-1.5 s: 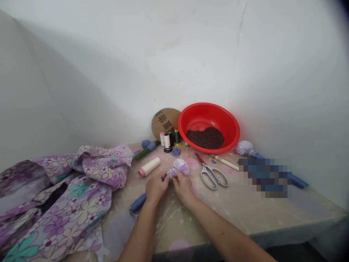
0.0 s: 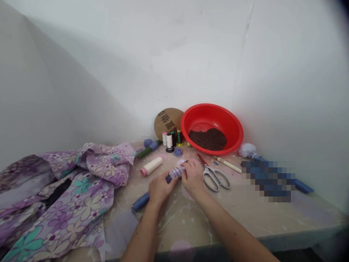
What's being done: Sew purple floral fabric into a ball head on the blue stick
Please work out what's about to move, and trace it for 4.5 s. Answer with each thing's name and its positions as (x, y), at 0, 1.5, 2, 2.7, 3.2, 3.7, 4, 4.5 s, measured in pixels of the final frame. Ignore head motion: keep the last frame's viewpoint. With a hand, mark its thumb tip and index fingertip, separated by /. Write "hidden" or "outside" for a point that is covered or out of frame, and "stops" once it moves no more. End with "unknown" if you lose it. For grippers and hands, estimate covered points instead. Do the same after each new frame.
sewing needle with thread: hidden hidden (181, 139) (175, 171) (193, 131) (175, 163) (175, 168) (179, 147)
left hand: (175, 177)/(170, 173) (177, 178)/(168, 180) stops
right hand: (184, 170)/(181, 167) (171, 171)/(173, 173) (183, 136)/(183, 139) (175, 174)/(176, 172) (196, 133)/(196, 137) (178, 166)/(176, 164) (176, 168)/(177, 170) (178, 149)/(180, 152)

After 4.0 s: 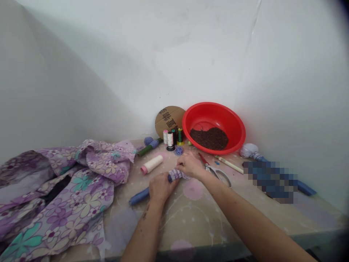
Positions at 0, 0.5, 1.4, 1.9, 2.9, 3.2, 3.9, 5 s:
sewing needle with thread: (176, 167) (180, 146) (199, 150) (209, 139) (178, 174) (177, 176) stops
left hand: (177, 179)/(169, 179) (177, 179)/(169, 179) (175, 179)/(168, 176) (172, 175)/(169, 175) stops
right hand: (176, 167)/(178, 169) (180, 148)/(181, 151) (203, 153)/(202, 154) (213, 141)/(211, 143) (180, 175)/(176, 175) (179, 176)/(175, 176) (180, 180)/(175, 175) (179, 181)/(175, 176)

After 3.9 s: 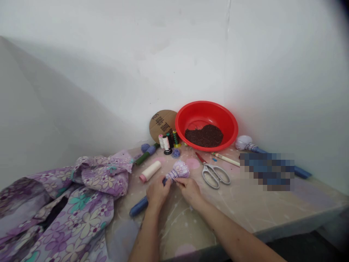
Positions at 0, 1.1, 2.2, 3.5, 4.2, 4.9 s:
right hand: (178, 183)/(173, 179) (178, 184)/(173, 180) (176, 186)/(173, 186) (176, 186)/(174, 188) (175, 184)/(173, 186) (175, 182)/(173, 180)

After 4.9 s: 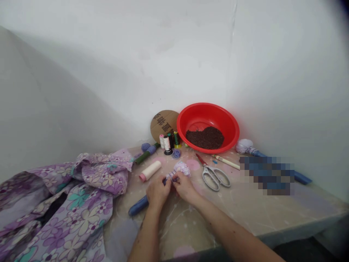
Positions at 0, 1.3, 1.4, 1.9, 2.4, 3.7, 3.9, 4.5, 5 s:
sewing needle with thread: hidden (168, 152) (172, 146) (189, 131) (175, 164) (177, 164) (172, 171) (172, 168) (182, 145)
right hand: (176, 182)/(173, 180) (169, 150)/(169, 153) (171, 142)/(172, 146) (191, 123)/(192, 128) (175, 164)/(173, 166) (180, 164)/(179, 163) (175, 173)/(174, 172) (175, 170)/(173, 169) (185, 147)/(185, 150)

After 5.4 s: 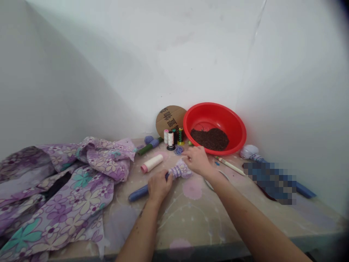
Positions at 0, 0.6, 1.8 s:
sewing needle with thread: (182, 154) (178, 165) (185, 146)
left hand: (171, 174)/(169, 174) (171, 175)/(169, 174) (172, 166)/(174, 167)
right hand: (186, 158)/(183, 156) (178, 164)/(179, 166) (189, 154)/(185, 150)

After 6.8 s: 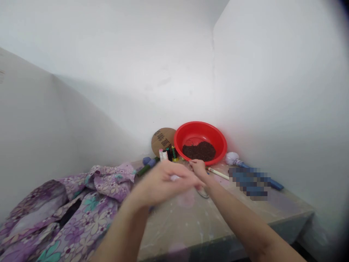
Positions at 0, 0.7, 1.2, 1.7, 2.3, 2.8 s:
sewing needle with thread: (189, 162) (179, 163) (168, 198) (188, 184) (173, 184) (175, 187)
left hand: (180, 170)/(189, 180) (163, 170)/(163, 169) (159, 189)/(159, 187) (169, 192)/(166, 187) (171, 190)/(167, 184) (170, 189)/(167, 183)
right hand: (190, 162)/(188, 164) (179, 164)/(178, 166) (170, 201)/(170, 203) (191, 185)/(192, 187) (174, 186)/(171, 187) (178, 191)/(175, 188)

